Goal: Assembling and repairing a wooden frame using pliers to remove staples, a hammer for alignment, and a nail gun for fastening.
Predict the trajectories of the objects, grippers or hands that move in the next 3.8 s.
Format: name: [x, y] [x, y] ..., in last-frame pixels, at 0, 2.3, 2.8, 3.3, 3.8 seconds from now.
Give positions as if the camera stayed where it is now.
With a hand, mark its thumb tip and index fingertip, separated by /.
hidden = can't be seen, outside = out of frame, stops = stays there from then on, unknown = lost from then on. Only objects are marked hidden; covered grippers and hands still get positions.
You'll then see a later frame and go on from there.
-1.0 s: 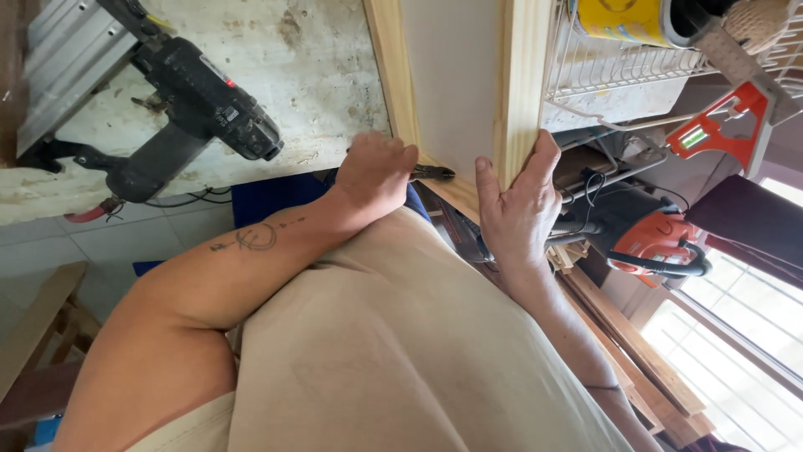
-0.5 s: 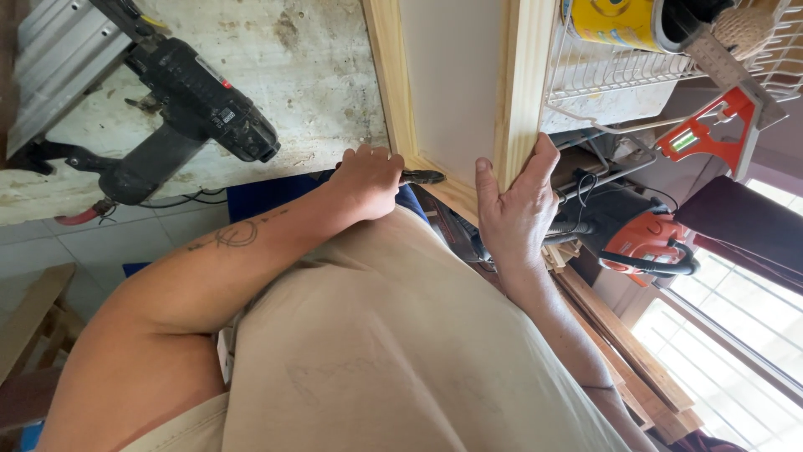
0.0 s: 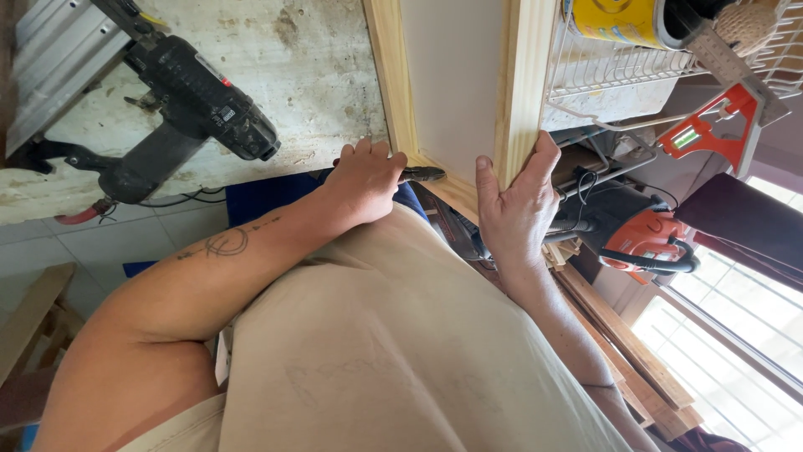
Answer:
wooden frame with white panel: [459, 85] hidden [417, 28] [453, 43] [495, 60]
red-handled pliers: [409, 173] [403, 142] [391, 137] [396, 132] [453, 132]
left hand: [392, 179]/[392, 168] [381, 155]/[363, 155] [368, 145]/[353, 152] [379, 143]/[356, 145] [408, 156]/[412, 138]

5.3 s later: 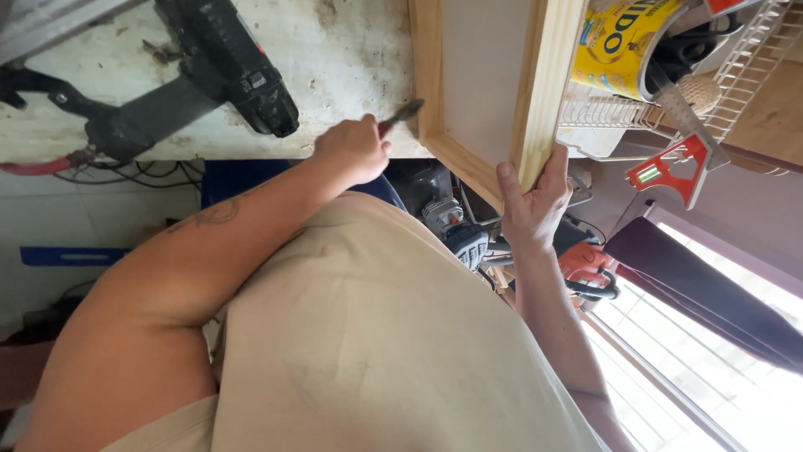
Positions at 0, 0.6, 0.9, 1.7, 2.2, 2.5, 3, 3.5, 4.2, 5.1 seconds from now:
wooden frame with white panel: [492, 78] [500, 86] [489, 79] [523, 69] [513, 79] [473, 66] [460, 16] [475, 8] [461, 21] [459, 26]
red-handled pliers: [391, 121] [370, 84] [362, 91] [362, 91] [369, 77] [373, 91] [141, 40] [124, 52] [100, 69] [100, 69]
left hand: [387, 144]/[370, 139] [365, 110]/[369, 67] [443, 128]/[443, 126] [504, 205]/[492, 179] [351, 78]/[362, 66] [379, 99]/[356, 97] [171, 69]/[134, 67] [95, 47]/[36, 5] [338, 135]/[317, 149] [295, 200]/[290, 237]
right hand: [506, 166]/[525, 158] [516, 166]/[539, 168] [514, 172]/[537, 171] [554, 157]/[563, 153] [572, 153]/[543, 126] [524, 133]/[511, 119] [487, 124]/[500, 111] [490, 125]/[504, 121] [489, 146]/[500, 123] [491, 121]/[498, 109]

